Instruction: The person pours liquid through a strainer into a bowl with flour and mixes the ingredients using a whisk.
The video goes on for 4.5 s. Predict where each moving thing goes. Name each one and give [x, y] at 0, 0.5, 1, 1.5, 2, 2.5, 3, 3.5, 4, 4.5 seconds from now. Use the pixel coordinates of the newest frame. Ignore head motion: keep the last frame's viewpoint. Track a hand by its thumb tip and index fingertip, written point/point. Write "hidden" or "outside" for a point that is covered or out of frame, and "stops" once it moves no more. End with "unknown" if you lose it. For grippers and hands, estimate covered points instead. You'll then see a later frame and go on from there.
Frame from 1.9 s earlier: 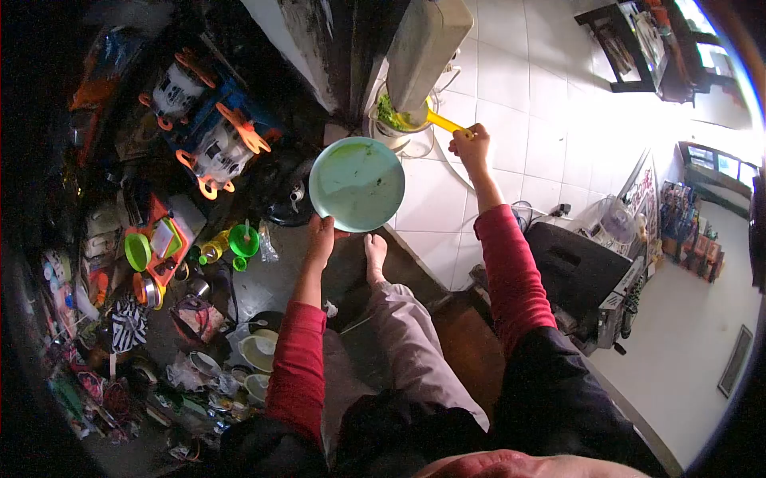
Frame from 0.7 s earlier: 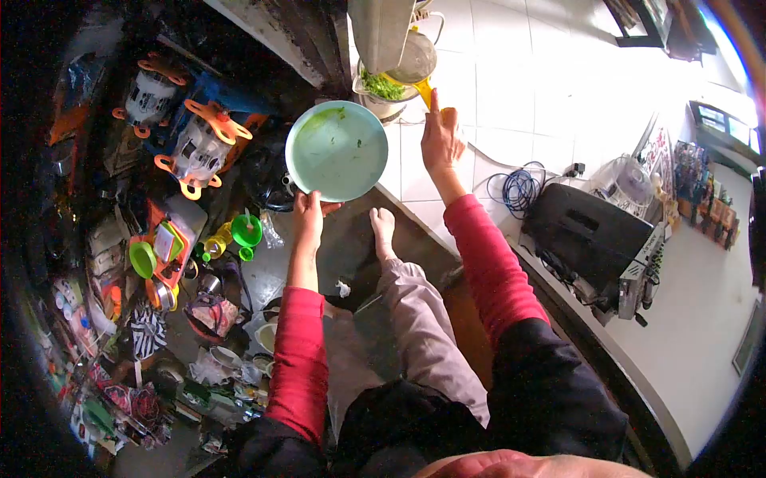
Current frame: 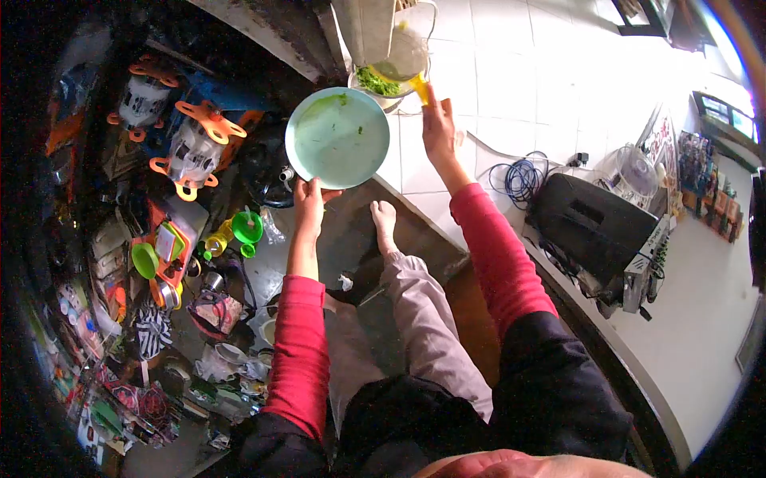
light teal plastic plate: [337, 139] [347, 128] [389, 77] [390, 67] [388, 69] [388, 69] [388, 69] [388, 69] [388, 69] hidden
yellow mesh strainer: [403, 57] [413, 49] [467, 77] [455, 83] [341, 240] [275, 447] outside [421, 456] [344, 451] [314, 434]
left hand: [317, 176]/[320, 169] [328, 167]/[331, 160] [371, 107]/[379, 107] [371, 111]/[378, 116] [243, 221]/[295, 174] [188, 448]/[197, 438] outside outside/[366, 470] [356, 466]/[360, 462] [323, 440]/[326, 439]
right hand: [423, 109]/[428, 85] [428, 105]/[436, 84] [495, 130]/[474, 128] [487, 138]/[465, 138] [412, 260]/[408, 280] [308, 456]/[315, 469] outside [435, 464]/[430, 467] [369, 458]/[366, 459] [360, 418]/[364, 415]

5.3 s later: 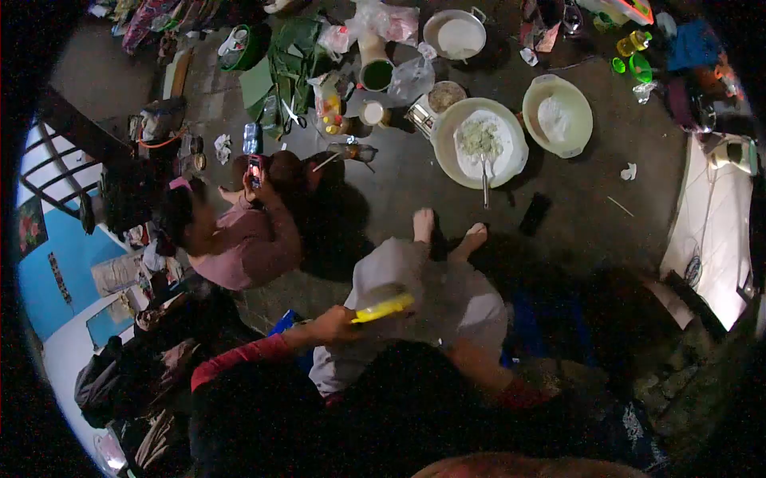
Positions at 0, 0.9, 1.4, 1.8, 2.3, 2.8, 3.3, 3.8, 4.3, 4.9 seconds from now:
yellow mesh strainer: [383, 306] [466, 132] [416, 156] [325, 146] [319, 146] [321, 135] [324, 133] [437, 133] [464, 147] [465, 143]
translucent plastic measuring jug: [375, 115] [375, 115] [375, 115] [375, 115] [375, 115] [375, 114] [375, 122] [464, 150] [490, 161] [487, 159]
left hand: [362, 334]/[358, 327] [459, 149]/[453, 158] [409, 160]/[418, 162] [323, 155]/[329, 142] [323, 159]/[335, 158] [324, 152]/[334, 149] [328, 149]/[338, 143] [430, 146]/[436, 150] [455, 155]/[457, 160] [456, 152]/[460, 157]
right hand: [456, 341]/[466, 342] [496, 123]/[470, 106] [547, 180]/[538, 171] [462, 164]/[458, 160] [389, 136]/[392, 133] [379, 120]/[381, 120] [385, 126]/[386, 130] [484, 160]/[482, 166] [509, 171]/[508, 180] [506, 163]/[504, 170]

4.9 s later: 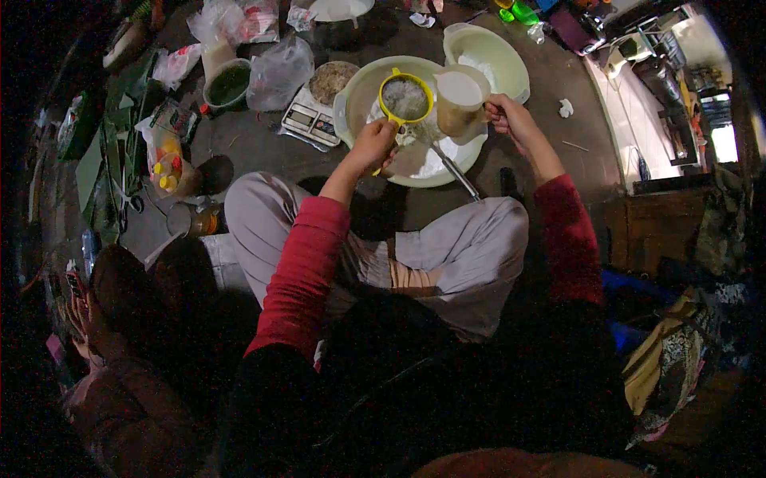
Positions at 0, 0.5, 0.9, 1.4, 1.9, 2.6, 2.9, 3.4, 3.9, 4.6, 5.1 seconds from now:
yellow mesh strainer: [406, 100] [405, 101] [405, 101] [405, 102] [406, 102] [406, 102] [405, 103] [407, 103] [409, 101] [398, 95] [386, 93]
translucent plastic measuring jug: [461, 102] [456, 105] [458, 106] [460, 106] [462, 105] [462, 104] [463, 105] [464, 103] [477, 100] [513, 133] [511, 131]
metal whisk: [446, 161] [446, 161] [446, 161] [446, 161] [446, 161] [446, 161] [446, 161] [446, 161] [446, 161] [446, 161] [439, 144]
left hand: [396, 120]/[401, 132] [394, 120]/[401, 133] [394, 120]/[398, 133] [395, 121]/[399, 133] [394, 120]/[401, 132] [396, 119]/[403, 132] [395, 120]/[404, 133] [396, 119]/[403, 133] [396, 121]/[404, 133] [379, 113]/[385, 130] [370, 112]/[375, 129]
right hand: [493, 96]/[492, 111] [485, 95]/[493, 110] [486, 94]/[482, 108] [486, 93]/[483, 108] [482, 90]/[479, 102] [479, 92]/[482, 103] [476, 90]/[476, 96] [476, 90]/[479, 96] [508, 88]/[505, 104] [525, 146]/[519, 152] [438, 152]/[443, 143]

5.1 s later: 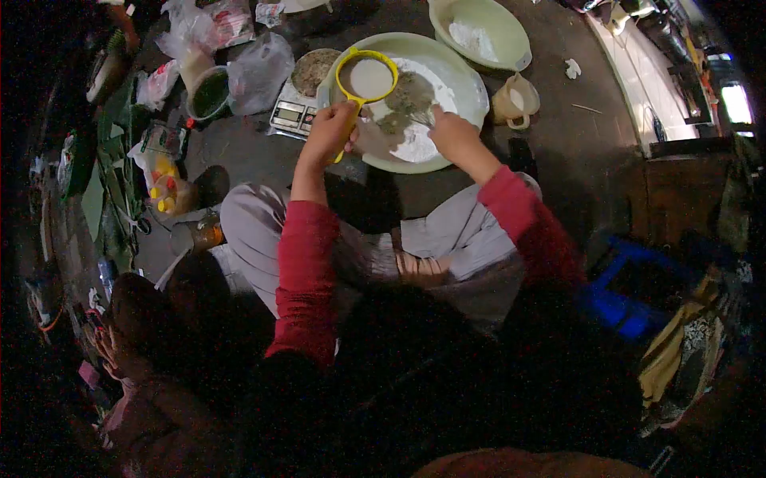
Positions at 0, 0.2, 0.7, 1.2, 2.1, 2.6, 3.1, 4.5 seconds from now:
metal whisk: [436, 123] [439, 111] [429, 129] [433, 112] [428, 123] [458, 102] [439, 131] [450, 109]
right hand: [434, 132]/[439, 122] [431, 109]/[432, 109] [438, 133]/[432, 124] [420, 106]/[420, 106] [429, 126]/[422, 116] [457, 102]/[458, 100] [446, 137]/[443, 131] [447, 108]/[447, 106]

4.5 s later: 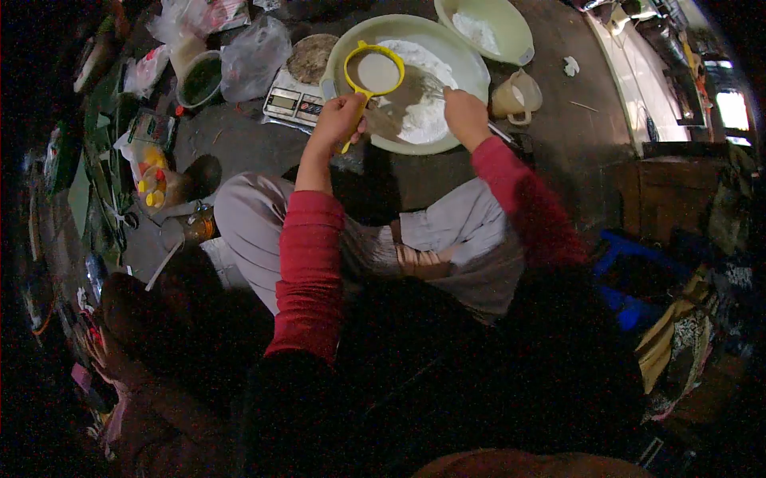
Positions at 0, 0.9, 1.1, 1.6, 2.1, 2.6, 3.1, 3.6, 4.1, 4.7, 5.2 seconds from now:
yellow mesh strainer: [375, 72] [395, 109] [400, 109] [401, 99] [398, 100] [398, 99] [394, 98] [392, 96] [392, 98] [385, 96] [383, 94]
metal whisk: [454, 102] [450, 161] [467, 159] [446, 145] [481, 149] [440, 153] [475, 132] [443, 151] [486, 126] [447, 151] [430, 146]
large pale green mixing bowl: [406, 85] [435, 145] [435, 158] stops
left hand: [361, 93]/[366, 109] [375, 130]/[375, 148] [381, 131]/[381, 151] [383, 127]/[381, 153] [383, 125]/[382, 141] [380, 124]/[381, 146] [378, 123]/[379, 144] [376, 122]/[379, 142] [372, 123]/[376, 145] [367, 121]/[369, 143] [368, 121]/[370, 143]
right hand: [451, 101]/[451, 99] [448, 164]/[447, 158] [466, 161]/[465, 159] [440, 147]/[440, 146] [483, 152]/[480, 149] [435, 152]/[432, 148] [472, 131]/[473, 130] [440, 155]/[435, 142] [486, 129]/[485, 125] [453, 153]/[442, 140] [427, 149]/[418, 134]

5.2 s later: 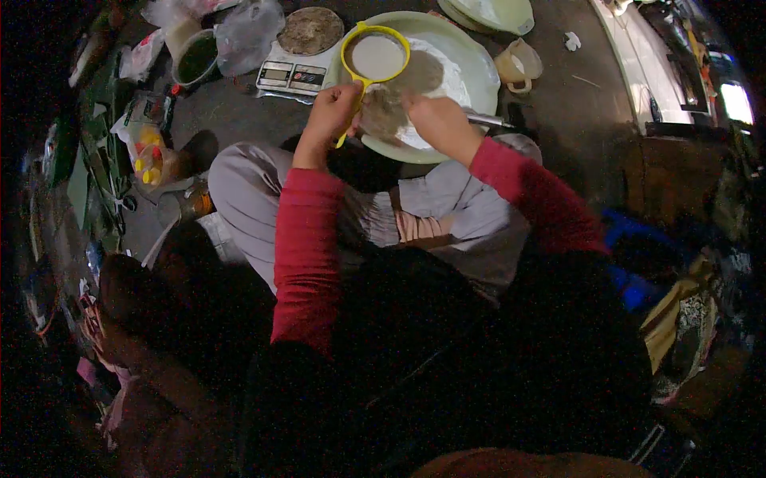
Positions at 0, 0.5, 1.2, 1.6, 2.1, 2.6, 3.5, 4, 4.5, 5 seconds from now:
yellow mesh strainer: [375, 56] [378, 59] [378, 59] [380, 59] [384, 60] stops
metal whisk: [425, 109] [485, 109] [465, 104] [479, 117] [455, 144] [445, 117] [435, 127] [486, 117] [453, 130] [459, 121]
right hand: [422, 111]/[412, 97] [486, 115]/[483, 104] [466, 109]/[467, 108] [480, 121]/[482, 122] [453, 147]/[455, 146] [435, 106]/[438, 106] [430, 121]/[429, 118] [485, 117]/[484, 117] [451, 133]/[451, 130] [453, 117]/[457, 120]

